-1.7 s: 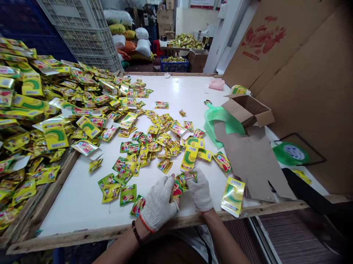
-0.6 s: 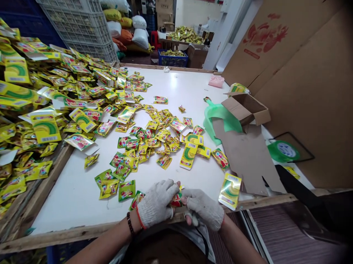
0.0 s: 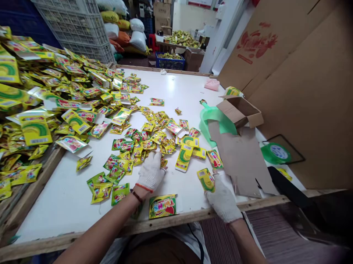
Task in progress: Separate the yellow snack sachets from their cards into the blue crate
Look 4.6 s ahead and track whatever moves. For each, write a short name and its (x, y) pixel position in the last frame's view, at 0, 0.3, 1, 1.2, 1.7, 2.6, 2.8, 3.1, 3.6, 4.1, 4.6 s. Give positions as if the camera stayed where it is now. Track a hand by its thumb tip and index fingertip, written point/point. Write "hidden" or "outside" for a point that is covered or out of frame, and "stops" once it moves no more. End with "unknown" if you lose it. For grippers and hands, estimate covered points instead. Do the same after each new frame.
yellow-green snack card: (206, 180) (188, 180) (199, 184) (199, 184) (199, 184) (185, 186) (184, 189) (180, 185) (175, 188) (161, 188) (161, 188)
small yellow sachet: (163, 164) (158, 169) (162, 179) (163, 182) (186, 185) (203, 185) (199, 186) (193, 182) hidden hidden hidden
small green sachet: (132, 206) (132, 206) (132, 199) (144, 183) (180, 187) (202, 189) (198, 191) hidden hidden hidden hidden
left hand: (165, 167)/(163, 159) (162, 171)/(160, 171) (133, 200)/(130, 199) (147, 182)/(143, 180) (182, 188)/(181, 187) (183, 193)/(187, 179) (180, 197)/(186, 183) (173, 194)/(180, 180) (163, 195)/(175, 180) (142, 161)/(146, 154) (131, 149)/(133, 144)
right hand: (210, 189)/(212, 170) (185, 187)/(183, 171) unknown

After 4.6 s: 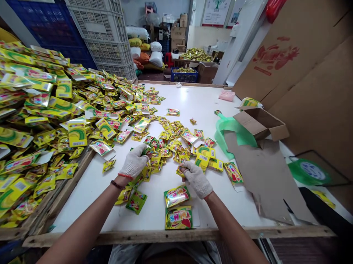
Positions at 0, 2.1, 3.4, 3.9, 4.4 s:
yellow-green snack card: (201, 162) (210, 174) (194, 182) (180, 184) (176, 181)
bunch of small snack sachets: (181, 171) (236, 182) (204, 182) hidden hidden
left hand: (151, 156)/(153, 151) (208, 181)/(211, 169) (186, 188)/(195, 175) (182, 190)/(181, 177) (165, 140)/(163, 139)
right hand: (182, 168)/(178, 168) (239, 181)/(235, 183) (204, 184)/(197, 179) (191, 164)/(188, 168) (183, 165)/(185, 155)

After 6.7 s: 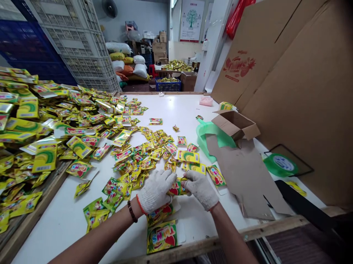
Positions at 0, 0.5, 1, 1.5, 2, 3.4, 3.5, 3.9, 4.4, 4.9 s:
yellow-green snack card: (174, 188) (169, 182) (159, 182) (159, 182) (159, 182) (159, 182) (159, 182) hidden hidden hidden
yellow-green snack card: (189, 156) (189, 156) (189, 156) (189, 156) (189, 156) (196, 148) (192, 148) (179, 171) (177, 182) (175, 188)
bunch of small snack sachets: hidden hidden hidden (158, 156) (166, 171) (201, 167) (204, 167) (193, 176) (191, 174) (184, 186)
left hand: (166, 193)/(175, 179) (161, 189)/(167, 175) (148, 157)/(149, 158) (138, 153)/(137, 155) (161, 164)/(160, 167) (199, 156)/(201, 138) (197, 156)/(195, 139) (174, 181)/(179, 165) (170, 190)/(175, 174) (159, 196)/(173, 180)
right hand: (183, 182)/(181, 180) (171, 183)/(166, 179) (162, 155)/(159, 154) (158, 160)/(159, 156) (171, 173)/(169, 171) unknown

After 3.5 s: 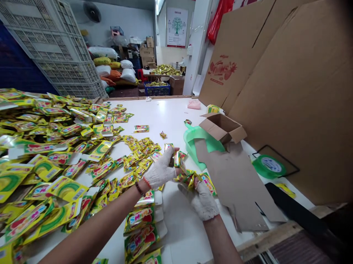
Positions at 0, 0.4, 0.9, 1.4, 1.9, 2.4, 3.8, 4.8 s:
yellow-green snack card: (178, 159) (164, 187) (161, 201) (159, 208) (151, 208) (143, 224) (137, 233) (137, 233)
bunch of small snack sachets: (190, 180) (178, 192) (176, 191) (168, 207) hidden hidden hidden hidden
bunch of small snack sachets: hidden hidden hidden hidden hidden hidden (145, 184) (180, 172)
left hand: (182, 169)/(180, 149) (156, 201)/(162, 180) (152, 214)/(158, 193) (139, 223)/(156, 199) (134, 227)/(151, 200) (136, 227)/(139, 207) (138, 182)/(137, 186) (155, 166)/(163, 157)
right hand: (196, 175)/(190, 173) (175, 185)/(176, 186) (175, 184)/(175, 187) (169, 207)/(164, 208) (155, 213)/(151, 217) (147, 184)/(147, 191) (152, 182)/(151, 186) (180, 167)/(179, 167)

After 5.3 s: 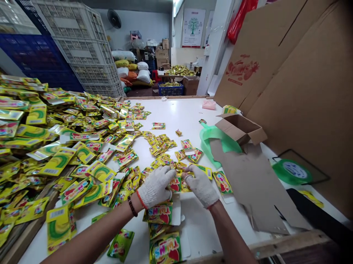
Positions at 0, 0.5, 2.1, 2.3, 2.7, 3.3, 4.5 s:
yellow-green snack card: (174, 183) (169, 190) (162, 194) stops
bunch of small snack sachets: (186, 181) (180, 187) hidden hidden hidden hidden hidden
small green sachet: hidden hidden (119, 250) (119, 202) (157, 173) (165, 174) hidden
bunch of small yellow sachets: hidden hidden (174, 172) (169, 165) (174, 172) (171, 177) (213, 191)
left hand: (165, 188)/(174, 176) (160, 197)/(170, 179) (108, 242)/(120, 235) (115, 207)/(115, 209) (158, 174)/(157, 166) (167, 173)/(165, 170) (210, 163)/(203, 157)
right hand: (186, 175)/(184, 174) (181, 185)/(181, 179) (172, 164)/(173, 164) (170, 166)/(170, 161) (174, 167)/(174, 161) (173, 172)/(174, 175) (217, 186)/(216, 182)

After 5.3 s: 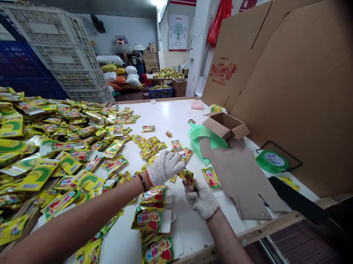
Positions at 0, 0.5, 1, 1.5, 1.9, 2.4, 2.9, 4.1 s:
yellow-green snack card: (175, 173) (176, 186) (187, 182) (189, 187) (189, 188) (174, 181) (160, 178) (160, 178)
bunch of small yellow sachets: (187, 178) (188, 174) (205, 176) (204, 185) (196, 186) hidden hidden hidden
bunch of small snack sachets: hidden hidden hidden hidden hidden hidden (144, 168) (162, 165)
left hand: (175, 169)/(182, 165) (179, 186)/(178, 161) (185, 195)/(183, 182) (186, 196)/(190, 182) (182, 196)/(183, 185) (166, 172)/(161, 175) (120, 173)/(123, 173) unknown
right hand: (191, 175)/(190, 178) (190, 169)/(191, 171) (212, 173)/(210, 175) (203, 182)/(202, 180) (195, 187)/(192, 183) (167, 180)/(162, 181) (148, 165)/(148, 164) (167, 162)/(169, 167)

